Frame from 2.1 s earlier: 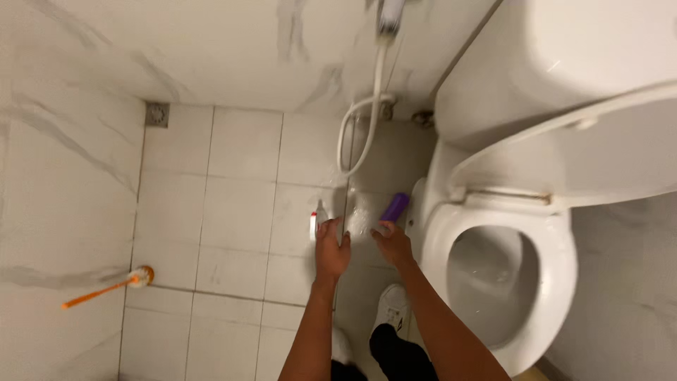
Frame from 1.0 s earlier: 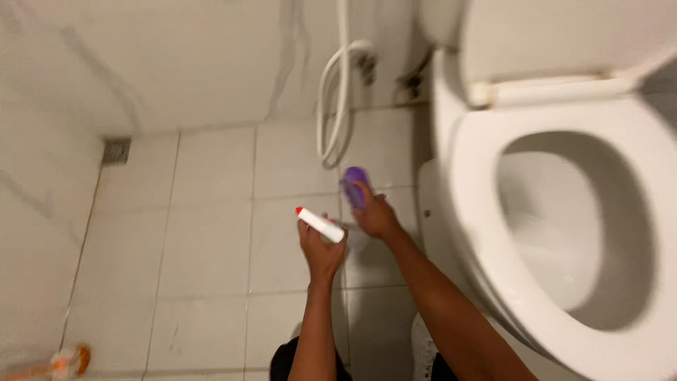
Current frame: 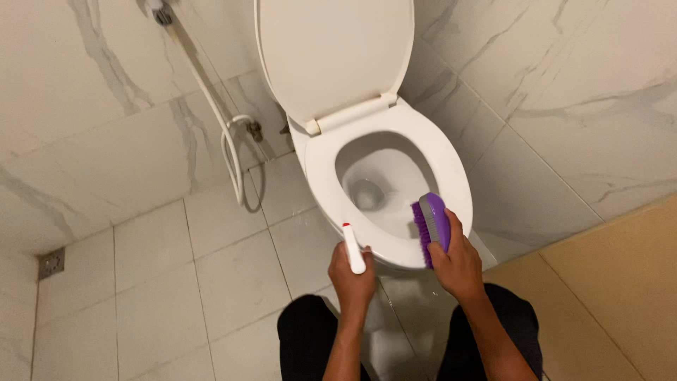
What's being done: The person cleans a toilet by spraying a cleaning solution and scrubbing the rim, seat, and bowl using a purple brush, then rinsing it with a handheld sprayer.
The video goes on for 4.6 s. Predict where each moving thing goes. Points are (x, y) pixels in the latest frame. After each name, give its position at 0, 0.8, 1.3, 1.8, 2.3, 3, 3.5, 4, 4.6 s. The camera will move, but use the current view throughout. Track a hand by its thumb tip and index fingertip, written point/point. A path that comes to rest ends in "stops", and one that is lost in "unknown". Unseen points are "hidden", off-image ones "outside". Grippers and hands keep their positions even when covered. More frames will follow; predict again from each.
purple scrub brush: (432, 228) (535, 241) (536, 253) (492, 267) (494, 267) (501, 276) (399, 314) (290, 277) (284, 234)
spray bottle with white and red trigger: (360, 270) (496, 254) (497, 264) (449, 310) (438, 305) (463, 291) (357, 307) (249, 290) (251, 293)
left hand: (367, 251)/(355, 244) (506, 237)/(486, 221) (504, 241)/(489, 238) (454, 285)/(443, 292) (444, 279)/(431, 279) (476, 269)/(467, 272) (378, 293)/(348, 274) (265, 290)/(248, 285) (254, 302)/(233, 292)
right hand: (431, 242)/(442, 209) (540, 257)/(559, 225) (541, 265)/(557, 236) (505, 285)/(508, 252) (495, 286)/(509, 251) (503, 292)/(520, 262) (406, 328)/(406, 299) (292, 291)/(299, 266) (282, 249)/(289, 217)

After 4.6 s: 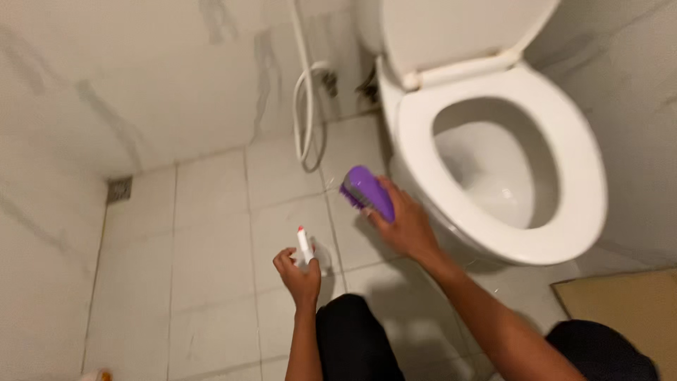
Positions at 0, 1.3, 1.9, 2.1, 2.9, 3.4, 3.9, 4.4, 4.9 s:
purple scrub brush: (368, 195) (517, 69) (486, 75) (465, 85) (425, 89) (432, 89) (437, 98) (425, 115) (407, 121)
left hand: (314, 261)/(295, 247) (410, 145)/(412, 141) (405, 137)/(401, 124) (399, 137)/(396, 125) (393, 132)/(399, 128) (389, 134)/(397, 130) (391, 133)/(399, 131) (385, 134)/(398, 130) (374, 140)/(390, 133)
right hand: (369, 211)/(379, 177) (501, 74)/(519, 41) (466, 89)/(471, 68) (458, 90)/(465, 70) (414, 100)/(413, 85) (421, 104)/(421, 87) (430, 104)/(424, 86) (421, 116)/(420, 92) (403, 123)/(404, 95)

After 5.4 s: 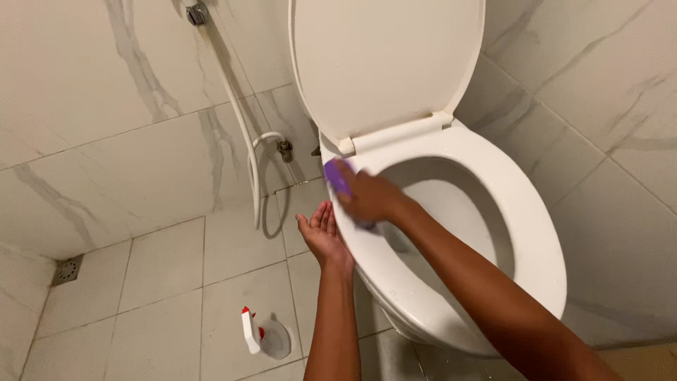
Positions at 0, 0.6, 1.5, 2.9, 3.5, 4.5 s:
purple scrub brush: (345, 186) (337, 201) (367, 204) (376, 256) (395, 271) (445, 315)
left hand: (294, 216)/(324, 201) (297, 215)/(323, 205) (290, 220)/(326, 208) (330, 214)/(335, 221) (344, 215)/(343, 222) (364, 219)/(336, 224)
right hand: (341, 187)/(346, 158) (331, 209)/(332, 175) (353, 212)/(358, 184) (380, 258)/(376, 215) (396, 297)/(385, 246) (460, 350)/(428, 280)

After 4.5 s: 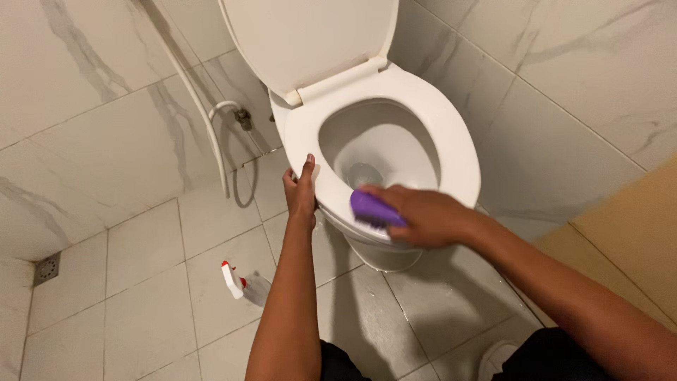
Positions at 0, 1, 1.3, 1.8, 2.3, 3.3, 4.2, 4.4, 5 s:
purple scrub brush: (381, 212) (429, 196) (413, 215) (436, 201) (439, 188) (457, 166) (452, 114) (450, 101) (433, 92)
left hand: (311, 152)/(293, 168) (311, 150)/(284, 165) (310, 148)/(284, 164) (307, 148)/(285, 162) (332, 149)/(288, 158) (324, 150)/(288, 162) (314, 145)/(288, 157) (312, 146)/(288, 159) (309, 139)/(288, 152)
right hand: (393, 234)/(366, 188) (441, 210)/(430, 169) (425, 224)/(404, 186) (445, 214)/(419, 190) (418, 197)/(418, 177) (457, 183)/(446, 168) (446, 114)/(453, 83) (435, 114)/(439, 85) (429, 94)/(438, 64)

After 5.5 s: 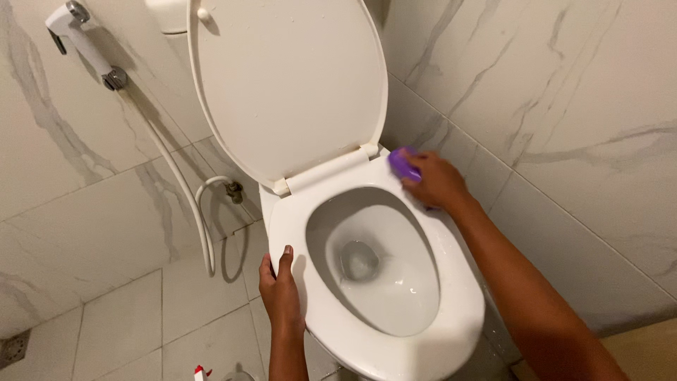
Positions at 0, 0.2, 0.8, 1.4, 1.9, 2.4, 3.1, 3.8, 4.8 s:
purple scrub brush: (409, 173) (403, 168) (397, 164) (387, 170) (388, 163) (390, 156) (389, 162) (377, 171) (324, 181)
left hand: (287, 249)/(269, 255) (287, 250)/(269, 255) (287, 248)/(267, 254) (288, 248)/(269, 254) (287, 247)/(269, 251) (290, 247)/(267, 253) (288, 247)/(266, 253) (289, 248)/(268, 254) (269, 249)/(265, 253)
right hand: (406, 176)/(410, 145) (393, 182)/(388, 155) (396, 169)/(396, 139) (387, 176)/(377, 145) (388, 164)/(389, 135) (390, 158)/(399, 133) (384, 180)/(376, 148) (377, 186)/(367, 153) (305, 196)/(301, 176)

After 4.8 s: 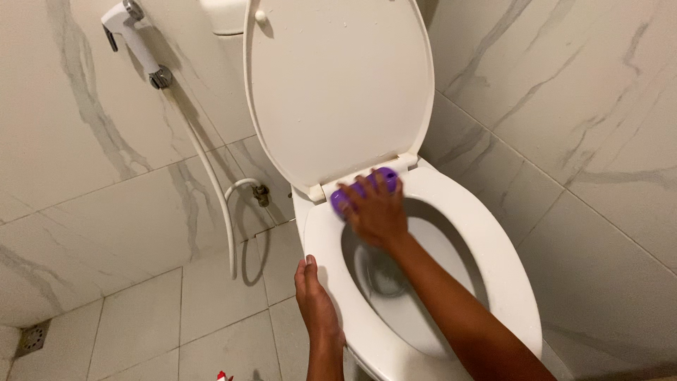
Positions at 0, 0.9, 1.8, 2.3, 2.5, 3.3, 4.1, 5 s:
purple scrub brush: (365, 190) (392, 178) (345, 190) (336, 200) (342, 197) (324, 205) (316, 215) (325, 216)
left hand: (311, 259)/(302, 261) (305, 266)/(304, 257) (297, 266)/(313, 253) (285, 271)/(308, 256) (288, 270)/(309, 258) (293, 269)/(302, 261) (287, 272)/(304, 259) (277, 276)/(306, 260)
right hand: (345, 205)/(341, 184) (362, 197)/(362, 170) (317, 203)/(320, 180) (310, 205)/(312, 177) (318, 221)/(309, 187) (314, 217)/(309, 193) (304, 226)/(305, 199) (317, 223)/(320, 199)

